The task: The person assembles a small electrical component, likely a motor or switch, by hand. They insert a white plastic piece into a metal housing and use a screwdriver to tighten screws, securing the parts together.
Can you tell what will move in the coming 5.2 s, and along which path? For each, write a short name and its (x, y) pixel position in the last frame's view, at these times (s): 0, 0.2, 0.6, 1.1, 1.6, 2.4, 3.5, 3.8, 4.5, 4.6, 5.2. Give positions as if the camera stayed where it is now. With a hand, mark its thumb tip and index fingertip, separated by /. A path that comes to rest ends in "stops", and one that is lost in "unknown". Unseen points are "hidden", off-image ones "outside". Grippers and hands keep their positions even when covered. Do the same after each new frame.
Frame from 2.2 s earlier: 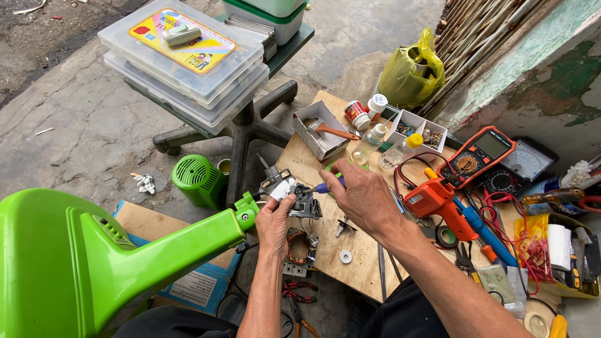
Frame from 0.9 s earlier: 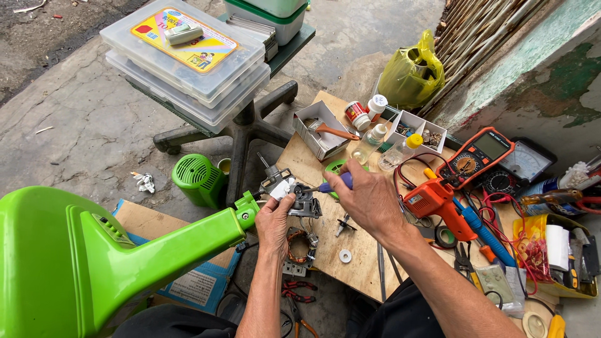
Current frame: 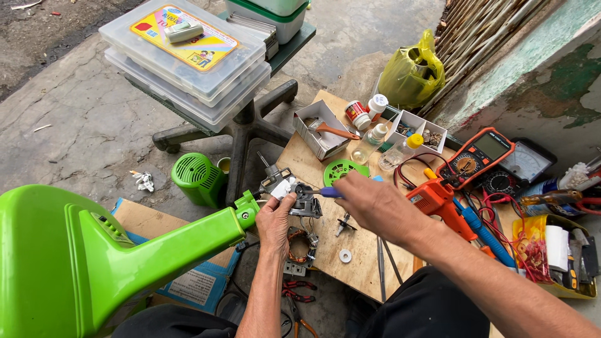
blue-handled screwdriver: (329, 192) (335, 191) (333, 199) (335, 218) (333, 218) (334, 217) (335, 212) (343, 226) (344, 230) (339, 224) (332, 223)
white tissue piece: (281, 190) (283, 189) (282, 187) (281, 186) (280, 186) (278, 184) (284, 181) (287, 179) (296, 182) (296, 183) (289, 184)
left hand: (297, 192)/(290, 187) (300, 193)/(291, 186) (292, 192)/(288, 185) (286, 189)/(290, 193) (287, 191)/(288, 187) (288, 192)/(287, 187) (293, 189)/(292, 184) (295, 187)/(293, 182) (301, 188)/(295, 189) (300, 190)/(295, 190) (297, 193)/(293, 196)
right hand: (338, 200)/(333, 192) (339, 189)/(346, 196) (342, 208)/(335, 197) (345, 229)/(340, 212) (350, 228)/(337, 216) (335, 223)/(340, 226) (343, 218)/(344, 219) (335, 217)/(340, 230) (343, 235)/(345, 226) (345, 232)/(343, 221) (342, 230)/(338, 227)

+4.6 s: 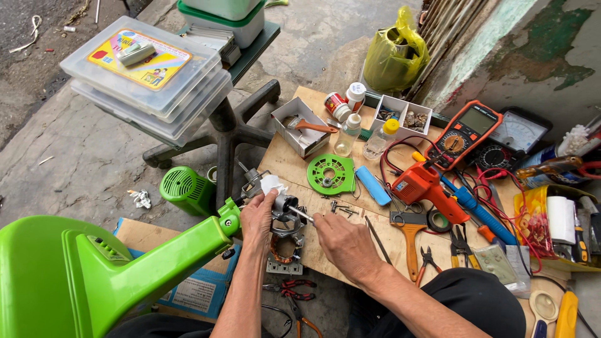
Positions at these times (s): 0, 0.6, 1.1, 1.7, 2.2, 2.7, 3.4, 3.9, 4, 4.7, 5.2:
blue-handled screwdriver: (313, 221) (306, 220) (305, 214) (295, 207) (300, 209) (315, 217) (306, 219) (310, 224) (321, 225) (306, 200) (311, 202)
white tissue piece: (272, 184) (265, 186) (263, 186) (263, 186) (265, 185) (266, 186) (266, 187) (265, 186) (264, 186) (268, 182) (298, 182)
left hand: (275, 191)/(274, 191) (275, 193)/(273, 197) (271, 195)/(269, 198) (270, 194)/(270, 197) (274, 192)/(274, 195) (273, 194)/(272, 197) (272, 195)/(272, 199) (272, 195)/(271, 194) (271, 194)/(269, 193) (260, 176)/(259, 170) (269, 173)/(275, 164)
right hand: (320, 227)/(317, 217) (317, 226)/(313, 223) (316, 222)/(313, 216) (313, 221)/(306, 212) (318, 218)/(308, 211) (307, 220)/(303, 215) (307, 219)/(303, 221) (315, 225)/(314, 237) (327, 233)/(325, 233) (288, 208)/(302, 193) (296, 208)/(305, 195)

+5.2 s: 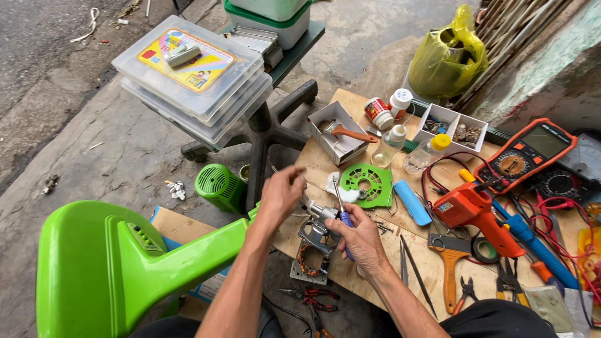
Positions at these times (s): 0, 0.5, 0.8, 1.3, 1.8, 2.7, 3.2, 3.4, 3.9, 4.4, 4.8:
left hand: (302, 182)/(310, 171) (310, 204)/(310, 201) (309, 202)/(310, 201) (311, 202)/(308, 200) (297, 208)/(297, 201) (302, 220)/(305, 214) (303, 216)/(306, 216) stops
right hand: (328, 222)/(337, 208) (327, 229)/(334, 210) (326, 230)/(334, 210) (327, 230)/(335, 210) (327, 229)/(335, 210) (326, 233)/(334, 214) stops

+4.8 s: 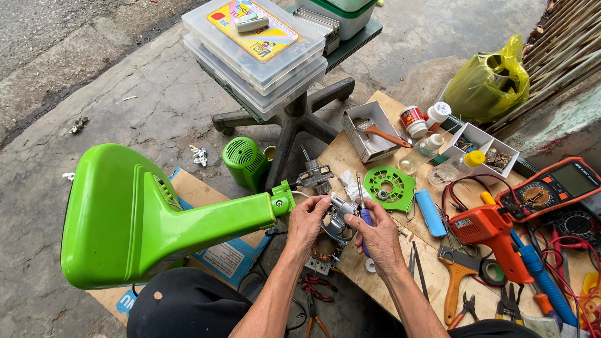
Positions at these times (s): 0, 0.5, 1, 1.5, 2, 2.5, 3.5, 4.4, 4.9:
blue-handled screwdriver: (364, 214) (364, 214) (364, 213) (363, 213) (363, 213) (362, 213) (383, 214) (360, 226) (361, 227)
metal motor housing: (338, 219) (338, 218) (337, 218) (337, 218) (337, 218) (336, 217) (332, 206) stops
left hand: (329, 198)/(331, 198) (329, 199)/(330, 197) (329, 197)/(330, 197) (326, 198)/(329, 194) (324, 195)/(328, 194) (329, 195)/(331, 198) (330, 202)/(322, 188) stops
right hand: (347, 218)/(357, 203) (346, 219)/(357, 203) (346, 218)/(356, 203) (346, 218)/(357, 204) (346, 215)/(356, 203) (346, 214)/(356, 202) (378, 224)/(380, 192) (360, 230)/(353, 213) (359, 233)/(352, 216)

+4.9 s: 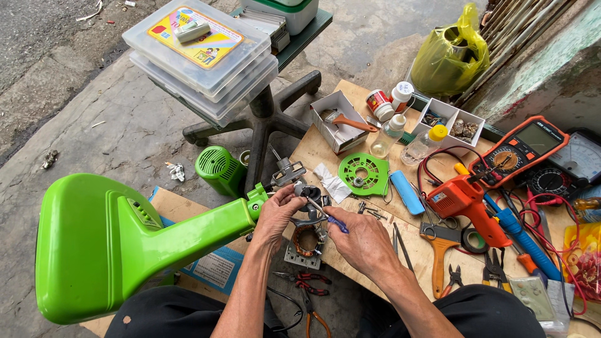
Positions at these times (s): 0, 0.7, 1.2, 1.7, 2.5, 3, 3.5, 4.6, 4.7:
blue-handled screwdriver: (332, 219) (333, 219) (330, 206) (338, 224) (338, 221) (339, 225) (338, 224) (335, 219) (339, 223)
left hand: (309, 200)/(297, 185) (309, 202)/(295, 185) (301, 188)/(296, 182) (300, 178)/(305, 185) stops
right hand: (330, 226)/(322, 209) (334, 225)/(324, 210) (346, 220)/(334, 211) (334, 231)/(335, 216) (330, 229)/(331, 222) (335, 231)/(341, 222) (333, 234)/(339, 223) (334, 228)/(343, 225) (331, 228)/(339, 223)

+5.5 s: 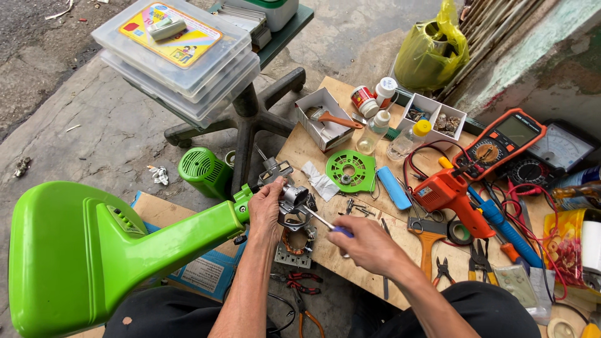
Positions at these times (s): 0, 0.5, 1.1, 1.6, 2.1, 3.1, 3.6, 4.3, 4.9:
blue-handled screwdriver: (336, 229) (321, 197) (319, 200) (323, 200) (330, 203) (318, 211) stops
left hand: (283, 178)/(286, 183) (292, 179)/(291, 178) (291, 181)/(289, 178) (287, 196)/(293, 182) (308, 205)/(296, 181) (294, 200)/(285, 182) stops
right hand: (333, 236)/(333, 235) (300, 203)/(313, 188) (298, 208)/(311, 189) (300, 205)/(312, 187) (308, 196)/(318, 194) (318, 218)/(310, 202) stops

